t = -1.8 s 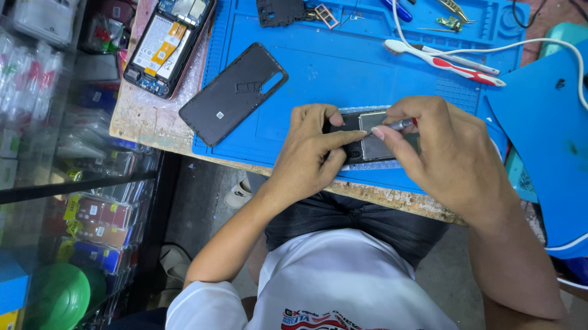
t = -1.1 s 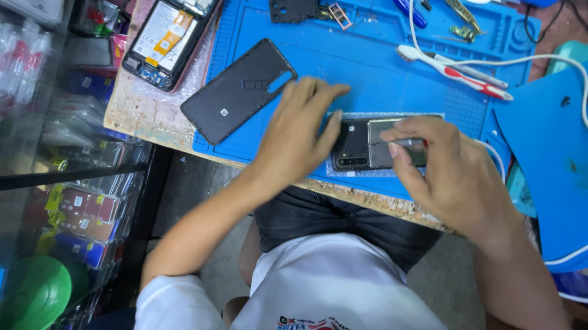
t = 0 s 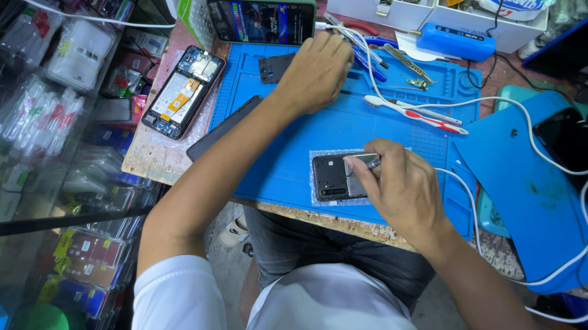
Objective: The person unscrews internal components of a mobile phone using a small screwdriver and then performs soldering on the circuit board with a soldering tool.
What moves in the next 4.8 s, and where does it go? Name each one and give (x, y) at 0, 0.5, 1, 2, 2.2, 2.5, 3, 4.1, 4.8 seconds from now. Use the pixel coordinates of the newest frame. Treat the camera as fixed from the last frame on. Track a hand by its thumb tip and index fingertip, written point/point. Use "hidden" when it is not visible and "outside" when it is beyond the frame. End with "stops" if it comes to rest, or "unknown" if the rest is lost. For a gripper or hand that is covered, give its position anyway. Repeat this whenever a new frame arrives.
small silver screwdriver with red cap: (369, 162) (367, 167) (359, 173) (360, 170) (356, 166) (345, 152) (332, 147) (319, 134) hidden
left hand: (350, 66)/(346, 61) (322, 144)/(318, 148) (322, 159)/(318, 158) (288, 148)/(302, 150) (292, 152)/(301, 151) (306, 172)/(319, 156) (302, 173)/(312, 154) (294, 165)/(289, 124) (339, 84)/(343, 80)
right hand: (349, 160)/(372, 141) (351, 171)/(372, 152) (344, 174)/(361, 158) (348, 170)/(387, 171) (345, 167)/(381, 157) (339, 159)/(353, 138) (323, 152)/(333, 135) (311, 141)/(311, 116) (331, 174)/(324, 152)

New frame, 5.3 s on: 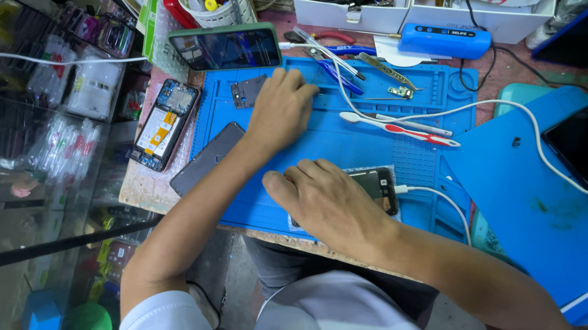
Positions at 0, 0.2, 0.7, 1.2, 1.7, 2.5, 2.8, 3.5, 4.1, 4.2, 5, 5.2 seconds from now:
small silver screwdriver with red cap: hidden hidden hidden hidden hidden (270, 201) (268, 201) (281, 189) (271, 193) (272, 193) (268, 190) (274, 186)
left hand: (310, 101)/(315, 92) (309, 93)/(313, 87) (311, 94)/(304, 92) (277, 96)/(275, 97) (274, 213)/(271, 208) (230, 182)/(244, 184) (226, 185)/(239, 187) (262, 198)/(267, 191) (269, 214)/(273, 194) stops
right hand: (290, 211)/(279, 184) (295, 207)/(276, 187) (286, 196)/(273, 183) (291, 202)/(276, 181) (273, 192)/(270, 170) (265, 201)/(278, 197) (266, 201)/(275, 198) (276, 191)/(281, 173) (266, 202)/(264, 185) (264, 200)/(264, 183) (265, 194)/(254, 179) (268, 193)/(262, 172)

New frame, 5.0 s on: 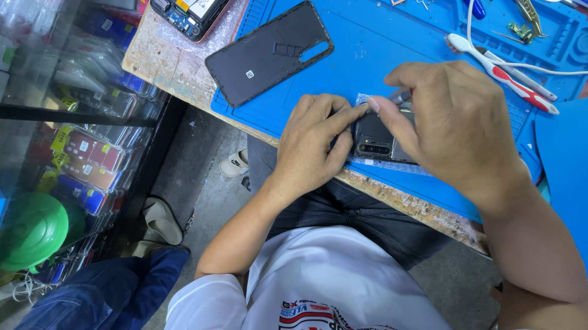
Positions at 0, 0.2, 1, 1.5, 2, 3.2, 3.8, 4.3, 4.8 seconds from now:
small silver screwdriver with red cap: (397, 97) (403, 95) (401, 94) (393, 106) (402, 98) (399, 99) (394, 104) (391, 109) (541, 53)
left hand: (345, 133)/(365, 105) (346, 134)/(366, 107) (339, 136)/(349, 124) (291, 108)/(287, 129) (284, 104)/(317, 72) (217, 110)/(311, 63) (265, 89)/(268, 141) (265, 92)/(272, 140) (426, 27)/(429, 15)
right hand: (376, 104)/(399, 75) (380, 105)/(406, 69) (385, 107)/(414, 78) (378, 117)/(395, 88) (382, 107)/(407, 76) (376, 105)/(402, 74) (379, 113)/(399, 86) (370, 110)/(396, 93) (525, 46)/(569, 12)

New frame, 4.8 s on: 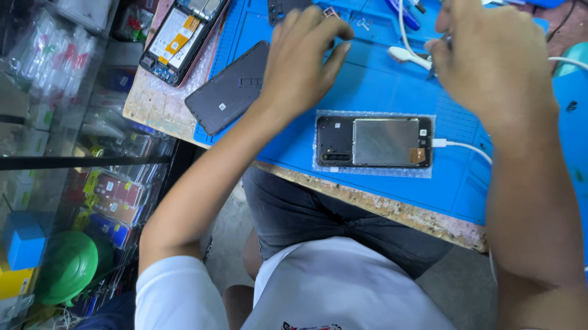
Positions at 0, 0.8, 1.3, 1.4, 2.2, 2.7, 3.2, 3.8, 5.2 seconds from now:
small silver screwdriver with red cap: (443, 50) hidden hidden hidden hidden hidden hidden (387, 79) (342, 128)
left hand: (347, 47)/(346, 38) (368, 18)/(363, 13) (364, 24)/(363, 23) (370, 24)/(366, 17) (381, 9)/(371, 8) (368, 26)/(368, 22) (379, 18)/(375, 9) (305, 64)/(323, 72) (313, 160)/(321, 139)
right hand: (431, 47)/(450, 15) (433, 46)/(448, 9) (433, 43)/(447, 12) (433, 45)/(445, 14) (429, 48)/(447, 13) (431, 51)/(444, 16) (433, 62)/(445, 25) (381, 86)/(413, 67) (329, 139)/(343, 119)

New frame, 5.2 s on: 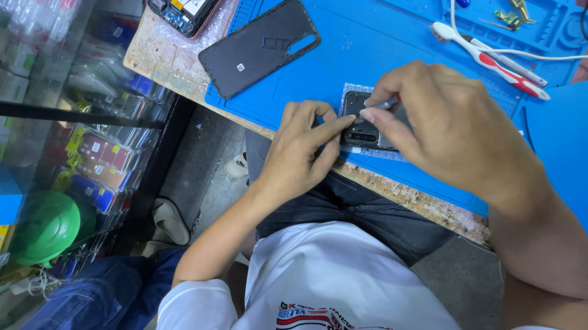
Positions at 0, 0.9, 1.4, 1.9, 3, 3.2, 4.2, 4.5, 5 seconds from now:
small silver screwdriver with red cap: (386, 104) (373, 101) (361, 108) (365, 107) (361, 107) (393, 86) outside (532, 4) outside
left hand: (337, 139)/(351, 116) (331, 138)/(343, 114) (329, 138)/(343, 113) (331, 141)/(342, 116) (353, 155)/(347, 55) (352, 155)/(347, 54) (373, 103)/(385, 45) outside outside
right hand: (367, 116)/(390, 93) (355, 115)/(375, 85) (350, 115)/(360, 96) (341, 120)/(362, 94) (354, 120)/(361, 89) (351, 117)/(365, 90) outside (502, 12)/outside (531, 3)/outside

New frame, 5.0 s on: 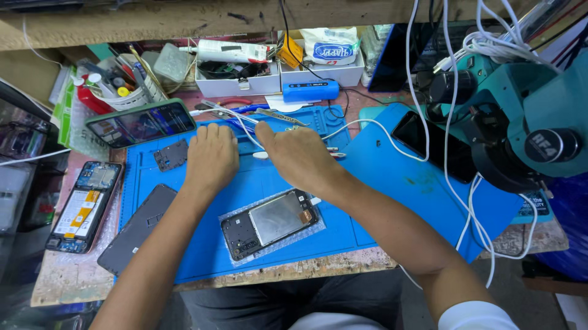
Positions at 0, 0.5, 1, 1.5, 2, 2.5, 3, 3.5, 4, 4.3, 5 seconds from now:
small silver screwdriver with red cap: (256, 152) (233, 158) (231, 171) (228, 214) (227, 249) (221, 249) (217, 246) hidden hidden hidden (217, 254)
left hand: (234, 143)/(228, 141) (187, 145)/(198, 148) (182, 165)/(192, 163) (201, 233)/(204, 229) (221, 278)/(227, 251) (220, 276)/(226, 247) (202, 273)/(191, 237) (181, 248)/(171, 223) (240, 158)/(239, 157) (252, 153)/(248, 151) (176, 254)/(191, 252)
right hand: (274, 146)/(270, 135) (229, 165)/(247, 155) (225, 180)/(242, 171) (239, 226)/(249, 210) (227, 258)/(231, 244) (225, 256)/(227, 244) (213, 259)/(215, 241) (224, 274)/(206, 263) (230, 265)/(227, 252) (227, 271)/(211, 259) (217, 253)/(226, 247)

